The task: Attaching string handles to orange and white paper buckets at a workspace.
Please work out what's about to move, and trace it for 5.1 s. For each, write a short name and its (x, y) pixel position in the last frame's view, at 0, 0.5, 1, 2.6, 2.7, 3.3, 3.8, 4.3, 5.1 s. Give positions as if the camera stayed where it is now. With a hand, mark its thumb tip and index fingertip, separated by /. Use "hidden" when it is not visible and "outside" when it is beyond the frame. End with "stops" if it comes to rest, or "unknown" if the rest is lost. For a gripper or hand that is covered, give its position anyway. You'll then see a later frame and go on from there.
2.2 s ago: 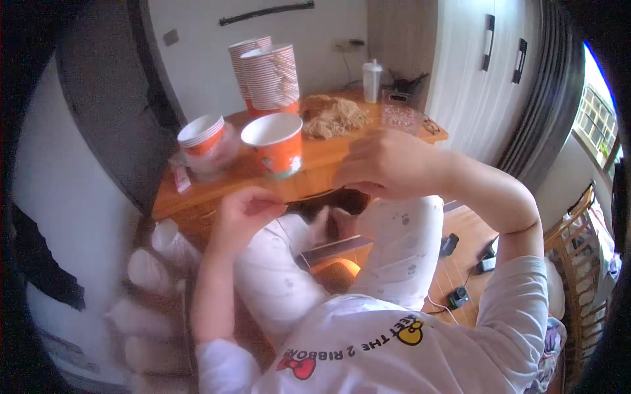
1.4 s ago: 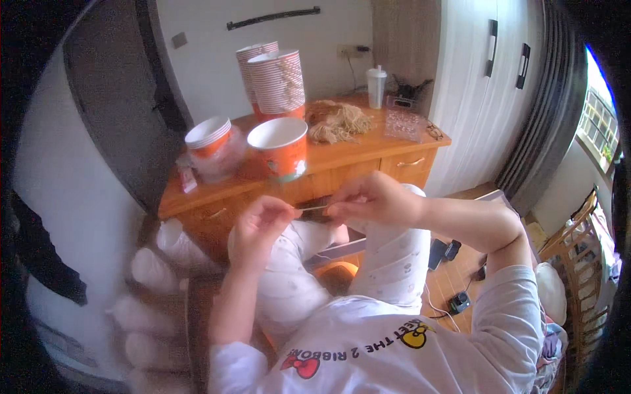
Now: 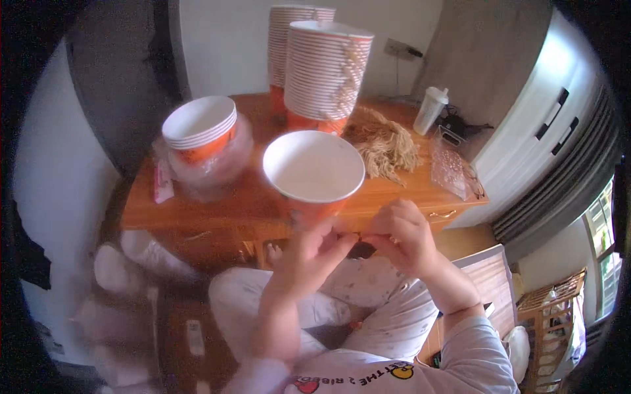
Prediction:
piece of tan twine: (359, 237) (321, 235) hidden hidden hidden hidden hidden hidden hidden
left hand: (352, 239)/(349, 237) (317, 238)/(320, 234) (255, 213)/(259, 212) (294, 221)/(296, 218) (292, 221)/(295, 218) (296, 221)/(298, 220) (304, 219)/(305, 220) (307, 221)/(306, 220) (303, 215)/(301, 221)
right hand: (371, 242)/(372, 235) (323, 239)/(324, 222) (287, 204)/(292, 196) (327, 214)/(320, 202) (326, 213)/(318, 201) (330, 208)/(328, 197) (329, 207)/(327, 197) (349, 197)/(347, 187) (459, 148)/(460, 143)

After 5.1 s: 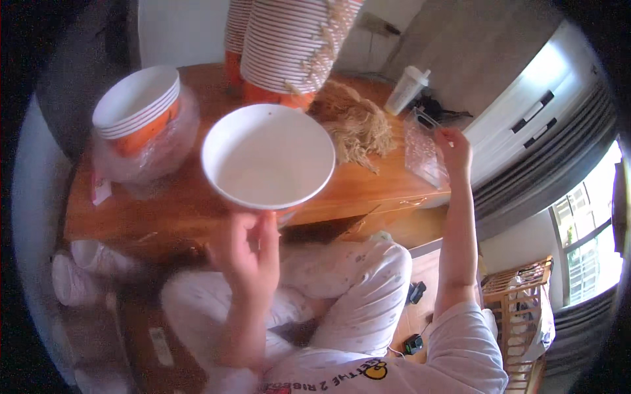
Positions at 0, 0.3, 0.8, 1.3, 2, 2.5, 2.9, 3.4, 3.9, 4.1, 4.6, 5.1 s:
orange and white paper bucket: (268, 164) (282, 160) (263, 160) (258, 157) (273, 161) (281, 158) (304, 150) (319, 146) (317, 152) (318, 162) (290, 155) (296, 161)
piece of tan twine: hidden hidden hidden hidden (270, 250) (266, 258) (277, 247) (296, 240) (293, 237) (294, 239) (299, 219) (302, 237)
left hand: (265, 216)/(262, 223) (279, 209)/(273, 219) (268, 208)/(260, 219) (283, 211)/(265, 214) (269, 214)/(278, 210) (279, 204)/(281, 200) (282, 183)/(284, 185) (308, 181)/(309, 179) (306, 184)/(307, 186) (302, 202)/(300, 202) (299, 224)/(297, 219) (297, 231)/(292, 222)
right hand: (440, 135)/(441, 131) (443, 142)/(441, 138) (316, 189)/(291, 174) (286, 202)/(269, 185) (280, 248)/(286, 237) (191, 369)/(181, 362) (125, 344)/(114, 332) (149, 391)/(128, 378) (163, 384)/(149, 375) (271, 329)/(272, 324) (293, 248)/(297, 233) (303, 264)/(307, 256)

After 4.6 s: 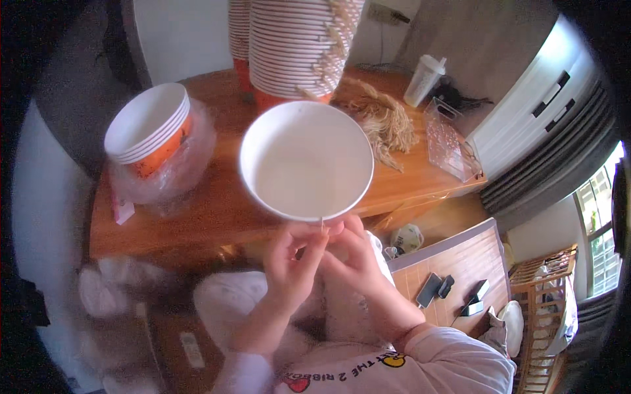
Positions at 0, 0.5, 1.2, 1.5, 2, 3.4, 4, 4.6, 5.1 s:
orange and white paper bucket: (307, 164) (313, 169) (313, 171) (314, 170) (312, 171) (315, 173) stops
piece of tan twine: (321, 229) (326, 247) (319, 229) (322, 231) (320, 225) (315, 231) stops
left hand: (321, 235)/(319, 229) (320, 241)/(315, 233) (313, 241)/(309, 231) (317, 244)/(311, 232) (315, 241)/(307, 234) (305, 245)/(296, 232) (304, 242)/(300, 233) (303, 243)/(300, 232) (304, 242)/(300, 238)
right hand: (317, 257)/(321, 242) (327, 274)/(331, 266) (329, 257)/(338, 240) (325, 257)/(329, 244) (327, 252)/(328, 236) (331, 234)/(314, 228) (329, 234)/(321, 232) (324, 235)/(326, 235) (322, 246)/(327, 233)

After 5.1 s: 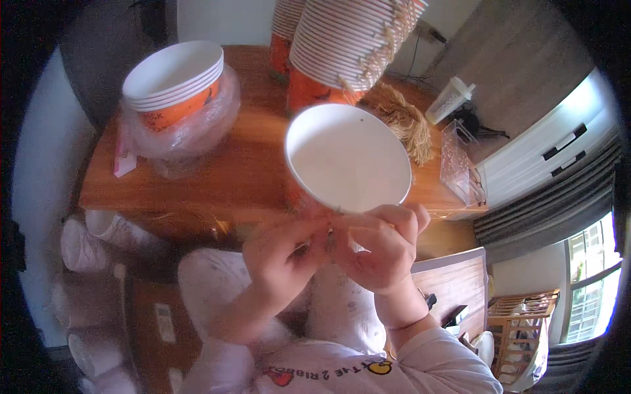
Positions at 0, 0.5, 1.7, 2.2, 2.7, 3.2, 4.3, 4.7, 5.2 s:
orange and white paper bucket: (345, 165) (346, 166) (350, 166) (353, 168) (355, 167) (350, 164) (337, 284) (346, 226) (366, 188)
piece of tan twine: (331, 226) (332, 223) (313, 226) (314, 237) (312, 236) (302, 242) (319, 321) (358, 183) (372, 232)
left hand: (317, 231)/(316, 225) (320, 233)/(315, 228) (306, 231)/(308, 223) (303, 221)/(301, 219) (295, 226)/(295, 226) (294, 233)/(292, 223) (192, 232)/(184, 193) (197, 253)/(202, 214) (335, 253)/(348, 266)
right hand: (336, 238)/(350, 225) (338, 238)/(349, 224) (320, 243)/(345, 229) (320, 250)/(343, 236) (326, 252)/(351, 239) (310, 268)/(317, 259) (405, 307)/(409, 296) (404, 288)/(404, 285) (373, 272)/(382, 261)

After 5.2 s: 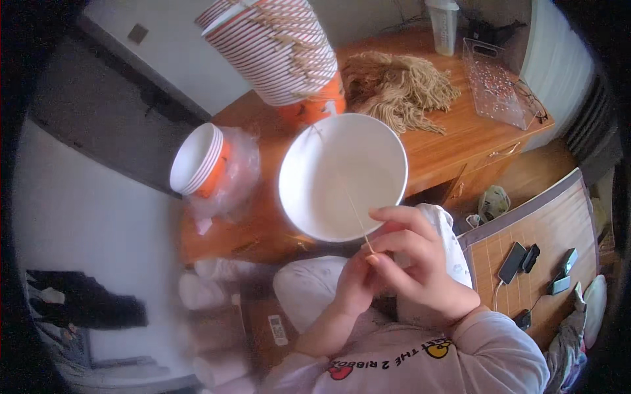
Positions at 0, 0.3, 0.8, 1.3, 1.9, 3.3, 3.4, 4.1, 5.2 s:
orange and white paper bucket: (343, 178) (343, 174) (339, 166) (339, 166) (339, 166) (342, 164) stops
piece of tan twine: (359, 219) (393, 223) (397, 228) (402, 192) (403, 168) (399, 154) (399, 154) (398, 162) (380, 191)
left hand: (366, 239)/(386, 248) (356, 233)/(366, 243) (310, 247)/(334, 259) (375, 267)/(374, 268) (328, 252)/(312, 230) (330, 224)/(326, 218) (330, 222)/(326, 217) (323, 202)/(329, 195) (343, 262)/(348, 251)
right hand: (374, 256)/(377, 244) (393, 242)/(392, 232) (427, 191)/(418, 191) (375, 261)/(378, 245) (368, 227)/(375, 224) (363, 229)/(376, 224) (364, 228)/(376, 223) (364, 221)/(376, 212) (373, 219)/(382, 209)

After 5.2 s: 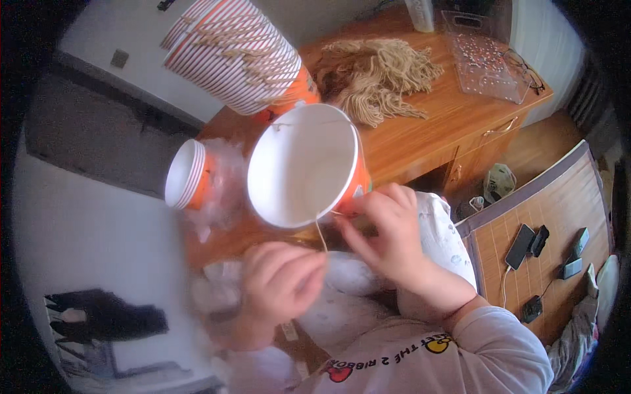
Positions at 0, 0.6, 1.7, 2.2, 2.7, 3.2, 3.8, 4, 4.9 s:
piece of tan twine: (350, 192) (350, 196) (347, 179) (355, 177) stops
left hand: (318, 266)/(320, 257) (317, 234)/(309, 228) (328, 231)/(322, 226) (328, 231)/(320, 227) (318, 238)/(311, 233) (322, 242)/(309, 240) (313, 245)/(303, 240) (311, 243)/(301, 238) (315, 240)/(310, 230)
right hand: (347, 221)/(353, 212) (351, 228)/(352, 217) (345, 235)/(347, 219) (345, 234)/(341, 223) (337, 245)/(324, 229) (329, 253)/(321, 236) (326, 249)/(311, 234) (329, 244)/(317, 233) (333, 240)/(333, 229)

